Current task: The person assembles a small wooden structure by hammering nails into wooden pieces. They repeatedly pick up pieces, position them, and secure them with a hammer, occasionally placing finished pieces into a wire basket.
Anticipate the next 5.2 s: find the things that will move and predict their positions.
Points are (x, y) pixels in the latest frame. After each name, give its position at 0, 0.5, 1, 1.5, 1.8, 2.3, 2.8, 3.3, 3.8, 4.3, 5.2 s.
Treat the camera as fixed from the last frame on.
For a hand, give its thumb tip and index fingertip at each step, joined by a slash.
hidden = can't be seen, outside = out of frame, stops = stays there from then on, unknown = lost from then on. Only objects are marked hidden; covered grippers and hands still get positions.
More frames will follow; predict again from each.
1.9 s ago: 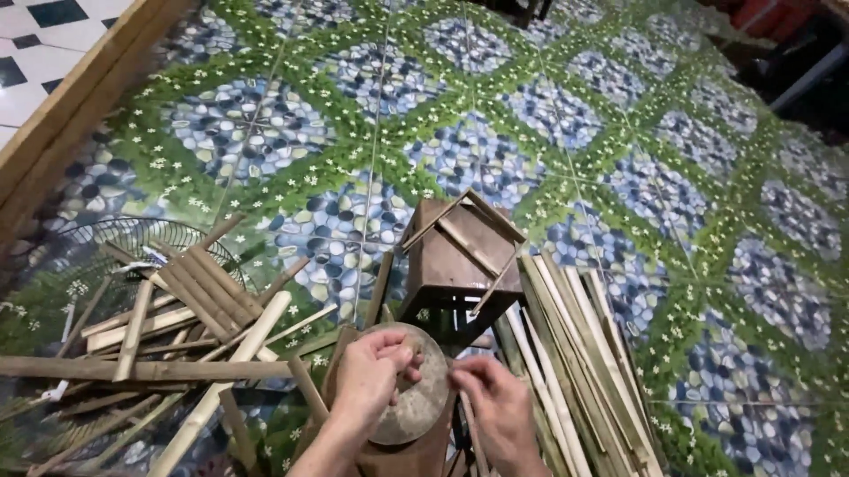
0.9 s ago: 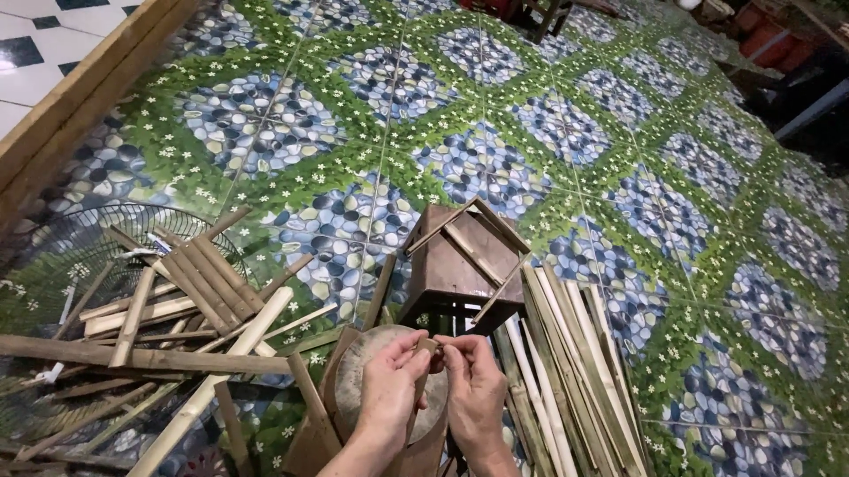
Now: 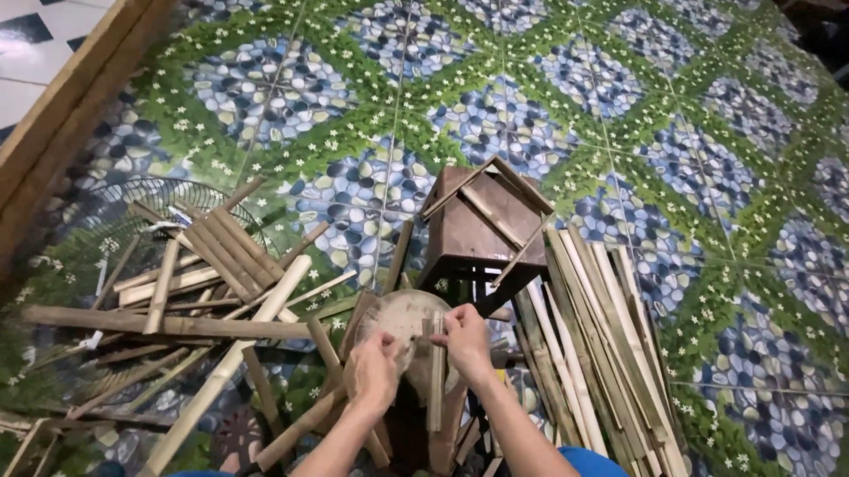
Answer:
claw hammer with yellow and black handle: (495, 391) (495, 391) (495, 391) (495, 391) (495, 391) (495, 391) (494, 392) (544, 382) (533, 392) (453, 392) (451, 392)
long brown bamboo slat: (305, 424) (314, 384) (311, 386) (311, 386) (313, 385) (318, 386) (327, 369) (322, 387) (315, 388) (319, 387) (320, 381)
thin brown bamboo stick: (518, 412) (518, 412) (518, 412) (518, 412) (518, 412) (518, 412) (556, 412) (589, 412) (563, 414) stops
left hand: (398, 347)/(392, 348) (388, 346)/(390, 337) (388, 345)/(388, 339) (394, 342)/(392, 338) (393, 341)/(395, 337) (395, 344)/(397, 337) (400, 337)/(400, 333) (398, 343)/(397, 341) (397, 344)/(398, 343) (400, 350)/(401, 347) (401, 350)/(404, 347)
right hand: (448, 315)/(448, 322) (408, 336)/(409, 335) (404, 335)/(406, 335) (398, 339)/(398, 338) (400, 340)/(403, 341) (405, 339)/(408, 341) (496, 412)/(501, 411) (536, 388)/(540, 398) (517, 403)/(512, 414) (447, 406)/(443, 398) (446, 406)/(442, 408)

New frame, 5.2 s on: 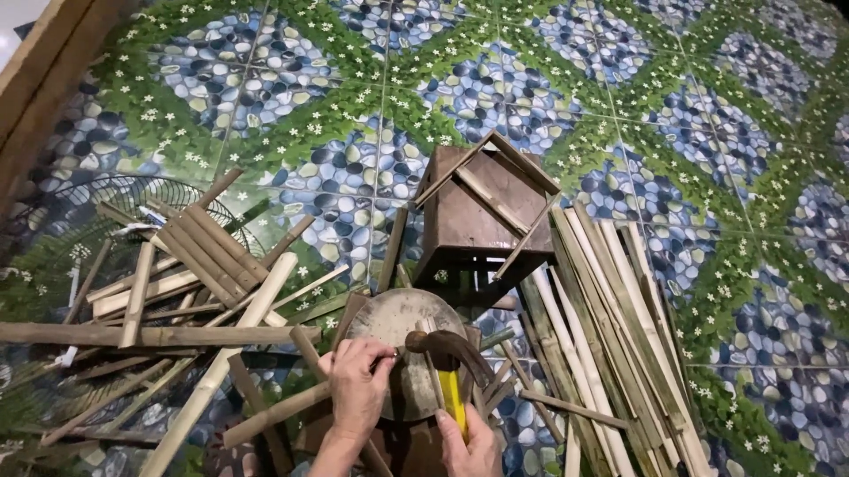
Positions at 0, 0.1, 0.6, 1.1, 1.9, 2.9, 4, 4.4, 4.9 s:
claw hammer with yellow and black handle: (451, 397) (449, 399) (448, 398) (449, 386) (450, 381) (457, 354) (419, 377) (426, 368) (424, 372)
long brown bamboo slat: (300, 401) (299, 402) (298, 399) (300, 399) (300, 400) (307, 459) (316, 411) (326, 415) (316, 413)
left hand: (391, 361)/(395, 357) (392, 360)/(394, 355) (392, 359)/(393, 351) (392, 354)/(392, 354) (394, 350)/(392, 352) (406, 405)/(393, 379) (343, 384)/(343, 407) (348, 386)/(342, 405) (364, 367)/(336, 422)
right hand: (445, 419)/(441, 420) (443, 419)/(442, 423) (439, 427)/(452, 411) (439, 418)/(445, 404) (441, 412)/(457, 402) (417, 399)/(432, 381) (419, 413)/(422, 402) (420, 408)/(423, 401) (420, 412)/(433, 383)

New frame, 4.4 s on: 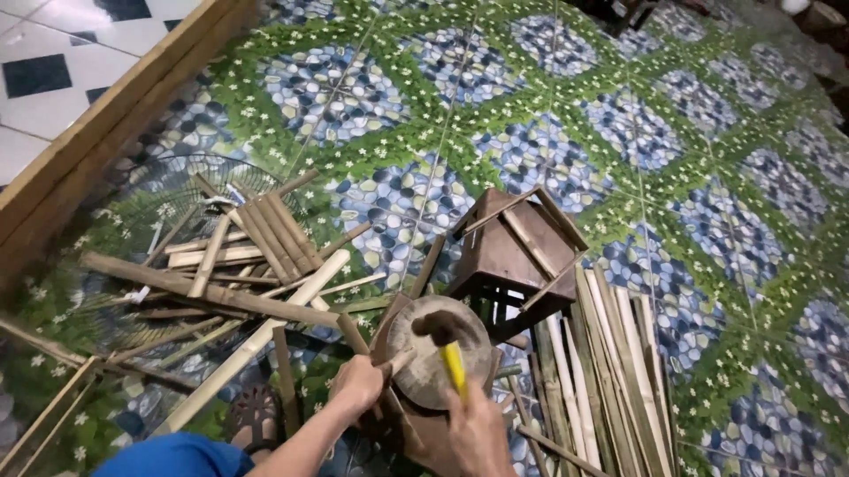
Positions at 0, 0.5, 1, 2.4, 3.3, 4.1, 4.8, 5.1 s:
claw hammer with yellow and black handle: (454, 366) (452, 368) (485, 366) (424, 391) (434, 374) (444, 368) stops
long brown bamboo slat: (366, 386) (361, 380) (385, 372) (363, 385) stops
left hand: (390, 364)/(378, 382) (408, 350)/(375, 392) (391, 336)/(389, 370) (386, 366)/(380, 383) (383, 365)/(381, 394) (388, 357)/(381, 385) (379, 371)/(375, 391) (380, 361)/(377, 389)
right hand: (450, 394)/(451, 390) (451, 395)/(463, 376) (480, 387)/(482, 373) (435, 414)/(438, 384) (437, 396)/(443, 387) (443, 393)/(449, 389) (445, 392)/(452, 379) (441, 391)/(448, 379)

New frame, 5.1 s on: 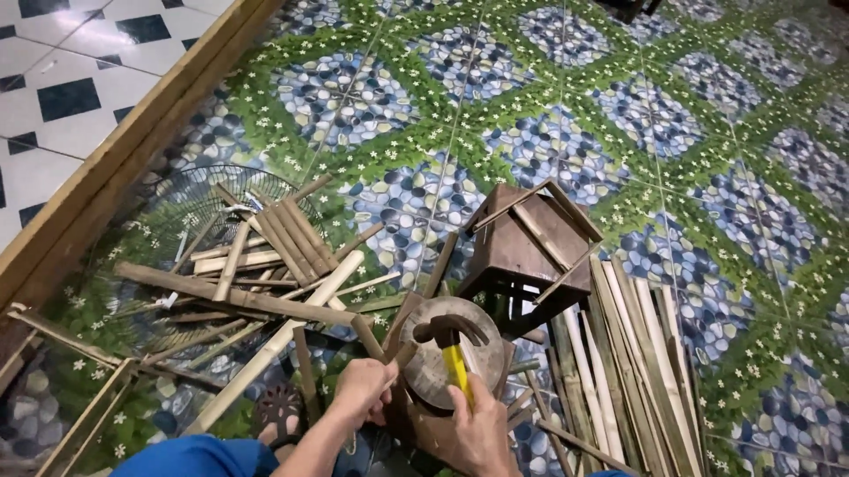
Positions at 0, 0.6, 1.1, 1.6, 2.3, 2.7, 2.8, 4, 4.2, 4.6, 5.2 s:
claw hammer with yellow and black handle: (455, 368) (438, 370) (434, 374) (496, 361) (427, 380) (442, 403) stops
long brown bamboo slat: (377, 387) (365, 389) (364, 385) (379, 386) (389, 377) (390, 380) (393, 376) (423, 393) stops
left hand: (393, 363)/(391, 391) (376, 368)/(373, 377) (376, 368)/(375, 381) (388, 347)/(392, 376) (398, 329)/(407, 353) (402, 336)/(410, 356) (402, 337)/(411, 356) (448, 352)/(457, 351) (443, 349)/(454, 349) stops
right hand: (454, 392)/(462, 379) (443, 395)/(451, 373) (439, 398)/(442, 387) (481, 382)/(484, 382) (429, 404)/(432, 385) (451, 373)/(465, 361) (471, 380)/(481, 359) (467, 362)/(459, 336) (473, 360)/(458, 335) (469, 354)/(461, 333) (471, 353)/(462, 331)

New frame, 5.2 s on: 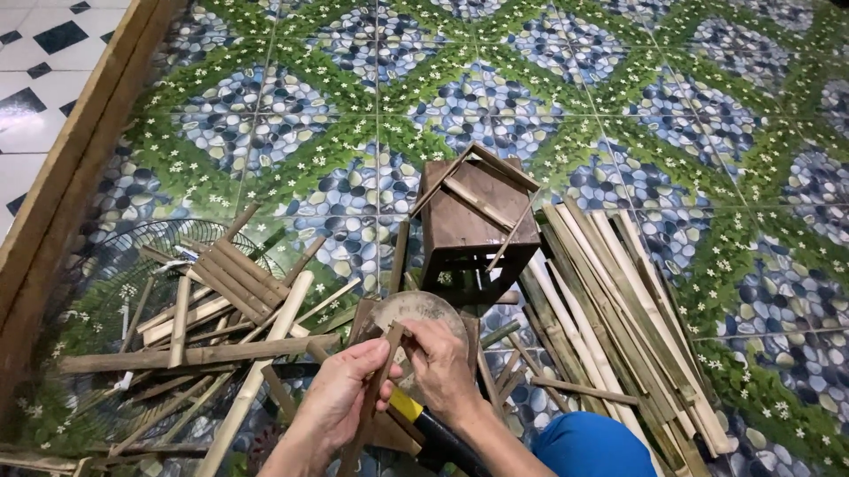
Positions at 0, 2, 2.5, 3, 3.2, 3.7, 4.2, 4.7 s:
claw hammer with yellow and black handle: (407, 407) hidden (501, 352) (479, 363) (493, 347) (498, 362) (493, 333) (450, 300)
long brown bamboo slat: (371, 397) (395, 373) (406, 364) (402, 368) (404, 361) (402, 371) (408, 365) (401, 361)
left hand: (380, 346)/(397, 345) (404, 326)/(420, 338) (420, 318)/(422, 333) (424, 326)/(420, 336) (436, 318)/(427, 336) (427, 321)/(427, 332) (430, 318)/(426, 333) (414, 325)/(423, 330)

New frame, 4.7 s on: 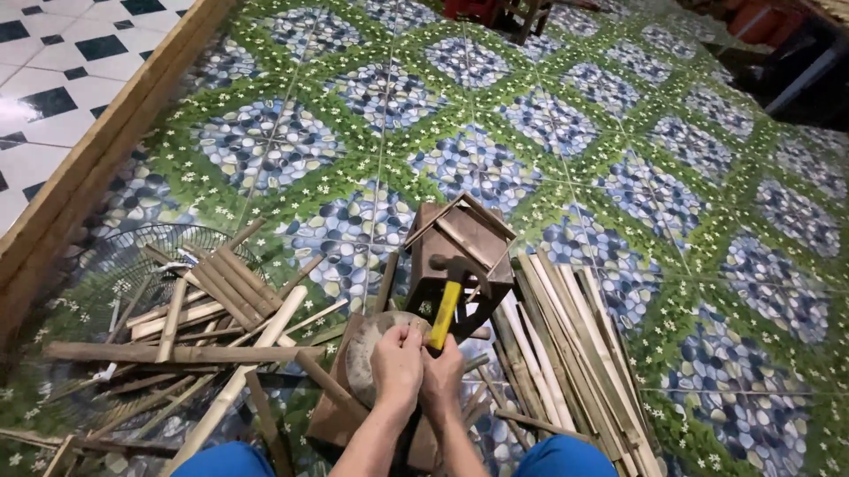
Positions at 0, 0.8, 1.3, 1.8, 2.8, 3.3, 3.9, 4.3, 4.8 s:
claw hammer with yellow and black handle: (444, 317) (474, 352) (494, 337) (490, 347) (416, 373) stops
long brown bamboo slat: (399, 364) (391, 371) (401, 363) (405, 365) (356, 329) (407, 335) (430, 338) (439, 330) (444, 331)
short pale bamboo slat: hidden hidden hidden hidden hidden (314, 402) (360, 360) (371, 354) (371, 355)
left hand: (413, 333)/(420, 339) (406, 334)/(410, 333) (423, 323)/(424, 345) (424, 335)/(426, 351) (302, 313)/(313, 317) (333, 311)/(336, 317) (369, 330)/(371, 326) (380, 352)/(383, 314) (385, 356)/(388, 319)
right hand: (417, 345)/(425, 346) (483, 385)/(487, 367) (493, 377)/(491, 365) (499, 385)/(498, 367) (432, 394)/(434, 377) (462, 346)/(443, 330) (483, 332)/(473, 321) (494, 330)/(485, 313) (489, 334)/(480, 310)

